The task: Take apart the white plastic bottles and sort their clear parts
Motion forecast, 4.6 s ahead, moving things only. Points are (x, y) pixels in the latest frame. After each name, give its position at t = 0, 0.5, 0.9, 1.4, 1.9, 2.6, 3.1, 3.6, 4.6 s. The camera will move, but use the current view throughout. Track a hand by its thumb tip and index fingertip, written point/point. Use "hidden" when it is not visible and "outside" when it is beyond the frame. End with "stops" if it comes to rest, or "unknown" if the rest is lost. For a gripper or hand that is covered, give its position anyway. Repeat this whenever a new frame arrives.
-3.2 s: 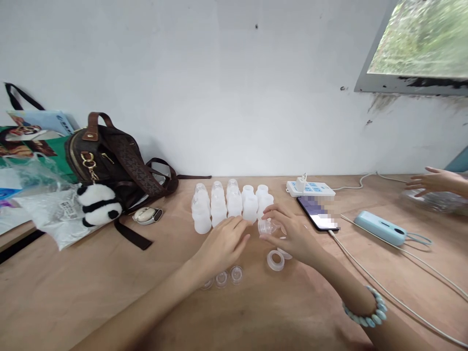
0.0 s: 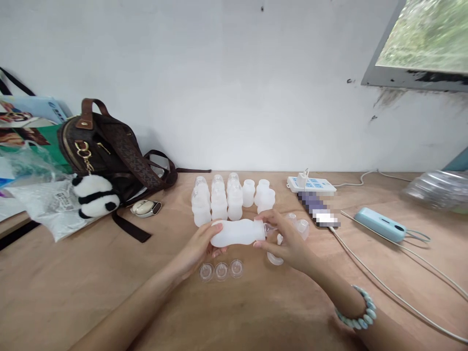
white plastic bottle: (235, 233) (237, 235) (232, 227) (224, 218) (231, 230) (249, 225) (251, 207) stops
clear collar with nipple: (263, 230) (264, 227) (258, 218) (251, 209) (258, 224) (268, 213) (254, 195) stops
translucent screw ring: (275, 256) (275, 256) (275, 256) (275, 256) (275, 256) (275, 256) (275, 256) (275, 256) (255, 237)
clear silicone nipple: (206, 271) (206, 271) (206, 271) (206, 271) (206, 271) (206, 271) (206, 271) (206, 271) (237, 243)
clear dome cap: (292, 219) (290, 210) (289, 204) (288, 197) (269, 223) (276, 207) (255, 190) stops
left hand: (228, 223)/(233, 231) (232, 248)/(231, 229) (224, 236)/(223, 221) (216, 221)/(217, 217) (225, 230)/(224, 227) (233, 233)/(237, 221) (230, 230)/(234, 222) (232, 238)/(235, 240) (237, 249)/(239, 243)
right hand: (254, 240)/(257, 225) (265, 225)/(263, 217) (287, 220)/(284, 217) (290, 201)/(288, 189) (266, 230)/(262, 214) (254, 228)/(260, 213) (251, 202)/(260, 198) (255, 198)/(263, 189) (259, 241)/(249, 230)

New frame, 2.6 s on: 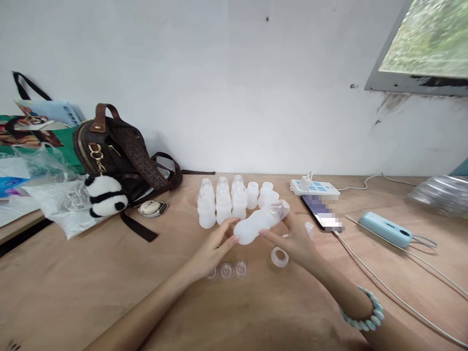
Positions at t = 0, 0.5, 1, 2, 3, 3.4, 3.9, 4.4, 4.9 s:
white plastic bottle: (254, 226) (255, 209) stops
white plastic bottle: (253, 195) (253, 195) (253, 195) (253, 195) (253, 195) (253, 195) (253, 195) (251, 187) (252, 212)
clear collar with nipple: (273, 214) (258, 197) stops
translucent screw ring: (279, 256) (279, 256) (279, 256) (260, 238) (249, 253) stops
clear silicone nipple: (212, 273) (212, 273) (212, 273) (242, 244) (248, 251) stops
clear dome cap: (281, 210) (260, 193) stops
left hand: (239, 234)/(242, 223) (235, 231)/(239, 223) (237, 239)/(240, 241) (241, 250)/(244, 244) (254, 262)/(250, 250) (253, 268)/(250, 254) (252, 264)/(254, 241) (245, 243)/(249, 237) (241, 246)/(226, 207)
right hand: (259, 229)/(265, 215) (255, 204)/(264, 200) (259, 200)/(267, 191) (263, 243)/(253, 232) (251, 245)/(249, 252) (254, 243)/(253, 252) (269, 214)/(265, 216) (251, 174)/(250, 169) (274, 207)/(276, 210)

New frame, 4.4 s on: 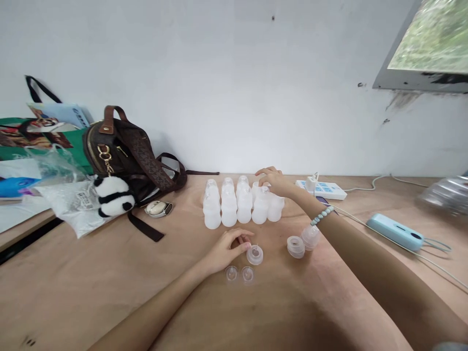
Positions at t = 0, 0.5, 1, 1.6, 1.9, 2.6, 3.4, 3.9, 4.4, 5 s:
white plastic bottle: (257, 188) (261, 213) (238, 224) (243, 235) (241, 238) (243, 239) (247, 241) (246, 241) (253, 248) (248, 242)
translucent screw ring: (254, 254) (254, 254) (257, 260) (269, 230) (267, 235) (268, 236) (270, 238) (270, 238) (279, 242) (270, 236)
clear silicone nipple: (254, 253) (254, 253) (257, 258) (274, 229) (273, 234) (273, 234) (275, 237) (275, 237) (277, 235) (280, 232)
clear dome cap: (312, 235) (312, 235) (312, 235) (312, 235) (312, 235) (312, 235) (312, 235) (312, 235) (312, 235) (299, 234)
left hand: (250, 244)/(254, 238) (247, 247)/(232, 208) (233, 227)/(231, 221) (233, 223)/(239, 232) (234, 224)/(241, 233) (239, 228)/(241, 236) (243, 227)/(240, 241) (243, 228)/(241, 244) (255, 259)/(251, 240) (246, 250)/(243, 233)
right hand: (256, 175)/(255, 170) (281, 208)/(283, 212) (253, 260)/(255, 252) (270, 235)/(264, 223) (266, 242)/(262, 224) (265, 239)/(263, 230) (270, 231)/(263, 228) (266, 242)/(264, 228) (269, 233)/(276, 243) (302, 222)/(309, 225)

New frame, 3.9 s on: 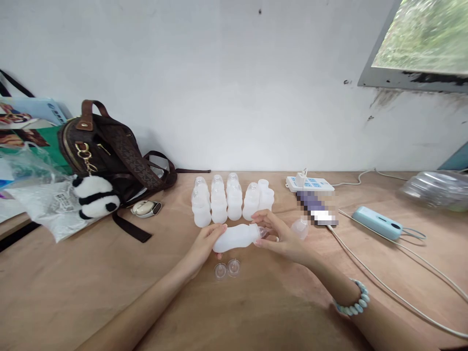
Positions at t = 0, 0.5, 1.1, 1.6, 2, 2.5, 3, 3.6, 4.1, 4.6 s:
white plastic bottle: (235, 238) (242, 245) (236, 238) (238, 238) (238, 246) (242, 250) (234, 233) (257, 235) (252, 214) (250, 206)
translucent screw ring: (257, 234) (266, 237) (258, 231) (262, 231) (263, 241) (265, 244) (258, 226) (261, 222) (254, 201) (252, 195)
clear silicone nipple: (263, 232) (265, 230) (267, 228) (271, 228) (272, 238) (274, 240) (268, 223) hidden hidden hidden
clear dome cap: (301, 227) (301, 227) (288, 227) (275, 227) (274, 238) (274, 240) (270, 223) (263, 215) (255, 194) (253, 190)
left hand: (231, 225)/(230, 240) (243, 255)/(239, 237) (234, 246)/(232, 230) (238, 247)/(233, 233) (241, 255)/(235, 239) (246, 260)/(239, 243) (234, 238)/(229, 228) (236, 239)/(238, 230) (233, 235)/(236, 229) (231, 231)/(236, 239)
right hand: (254, 238)/(252, 224) (257, 228)/(264, 238) (291, 217)/(298, 220) (275, 213)/(277, 221) (254, 246)/(254, 232) (260, 239)/(260, 240) (262, 237)/(256, 216) (253, 234)/(261, 228) (254, 220)/(263, 225) (255, 214)/(259, 221)

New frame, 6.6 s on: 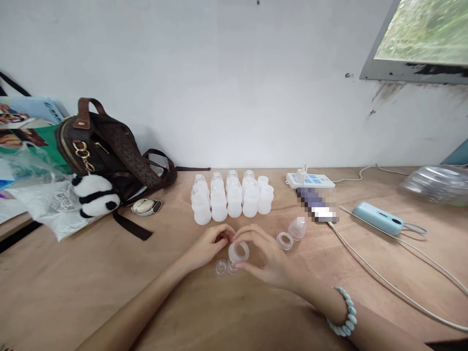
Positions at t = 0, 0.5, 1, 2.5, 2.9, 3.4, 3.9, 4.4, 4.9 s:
white plastic bottle: (265, 200) (265, 200) (265, 200) (265, 200) (265, 200) (265, 200) (281, 189) (232, 217) (224, 217)
translucent screw ring: (238, 253) (244, 251) (246, 247) (244, 254) (245, 250) (258, 235) (258, 235) (258, 235) (255, 229)
clear silicone nipple: (233, 265) (244, 251) (246, 248) (244, 252) (245, 248) (258, 232) (258, 232) (258, 232) (255, 228)
left hand: (229, 241)/(236, 240) (229, 239)/(236, 240) (231, 239)/(237, 240) (247, 262)/(245, 252) (246, 258)/(247, 249) (244, 252)/(248, 236) (239, 234)/(241, 235) (228, 225)/(223, 211) (220, 216)/(220, 212)
right hand: (236, 263)/(235, 248) (245, 255)/(241, 252) (246, 256)/(242, 246) (243, 241)/(246, 250) (243, 261)/(242, 246) (263, 222)/(262, 217) (286, 183)/(285, 186) (260, 207)/(258, 203) (257, 232)/(254, 227)

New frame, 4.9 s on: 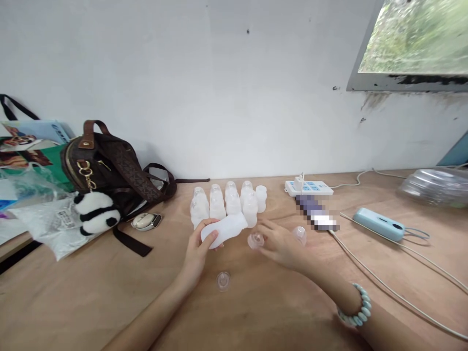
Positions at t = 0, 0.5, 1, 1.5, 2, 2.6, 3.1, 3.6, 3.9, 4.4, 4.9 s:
white plastic bottle: (224, 230) (229, 239) (235, 246) (229, 241) (231, 244) (232, 244) (239, 255) (237, 251) (232, 247) (226, 239) (230, 249)
translucent screw ring: (255, 241) (254, 234) (260, 241) (254, 236) (256, 238) (256, 239) (262, 246) (259, 240) (254, 236) (249, 231) (255, 239)
clear silicone nipple: (256, 239) (258, 233) (260, 233) (261, 232) (262, 235) (263, 238) (264, 237) (266, 236) (263, 232) (258, 226) (263, 237)
clear dome cap: (299, 234) (299, 234) (299, 234) (299, 234) (299, 234) (299, 234) (299, 234) (299, 234) (297, 236) (276, 219) (263, 239)
left hand: (220, 228)/(220, 225) (223, 232)/(230, 233) (233, 249)/(232, 238) (226, 233)/(229, 235) (232, 241)/(230, 236) (231, 239)/(231, 235) (237, 262)/(240, 246) (235, 263)/(239, 251) (231, 253)/(231, 239) (224, 244)/(223, 234) (227, 254)/(226, 241)
right hand: (258, 243)/(255, 239) (259, 239)/(247, 228) (256, 232)/(260, 242) (256, 242)/(249, 228) (255, 235)/(253, 228) (260, 228)/(254, 231) (255, 232)/(261, 250) (263, 222)/(272, 241) (286, 223)/(295, 224) (281, 212)/(277, 212) (258, 239)/(247, 231)

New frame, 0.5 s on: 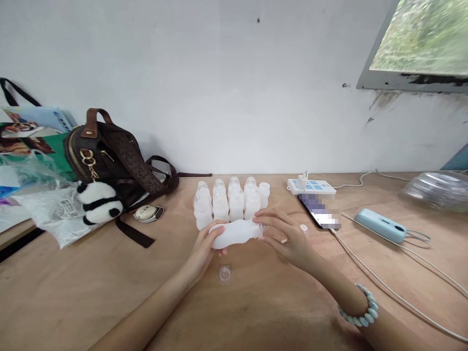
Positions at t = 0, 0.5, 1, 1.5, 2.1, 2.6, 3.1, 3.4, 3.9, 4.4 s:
white plastic bottle: (233, 234) (239, 241) (233, 235) (236, 238) (236, 238) (243, 250) (241, 245) (236, 241) (231, 233) (234, 243)
translucent screw ring: (258, 229) (263, 236) (257, 231) (260, 234) (259, 235) (264, 241) (263, 236) (257, 232) (253, 226) (258, 235)
clear dome cap: (303, 229) (303, 229) (303, 229) (303, 229) (303, 229) (303, 229) (303, 229) (299, 233) (281, 215) (269, 234)
left hand: (227, 226)/(233, 228) (236, 243)/(235, 233) (229, 228)/(232, 229) (235, 236)/(233, 231) (234, 233)/(233, 230) (240, 256)/(243, 241) (237, 257)/(243, 246) (234, 247)/(234, 233) (227, 238)/(226, 228) (230, 248)/(229, 236)
right hand: (262, 234)/(251, 223) (259, 228)/(263, 238) (259, 238)/(253, 223) (258, 231)/(255, 224) (263, 224)/(256, 227) (258, 228)/(263, 246) (266, 218)/(274, 237) (289, 220)/(298, 222) (285, 209)/(280, 208) (262, 235)/(251, 227)

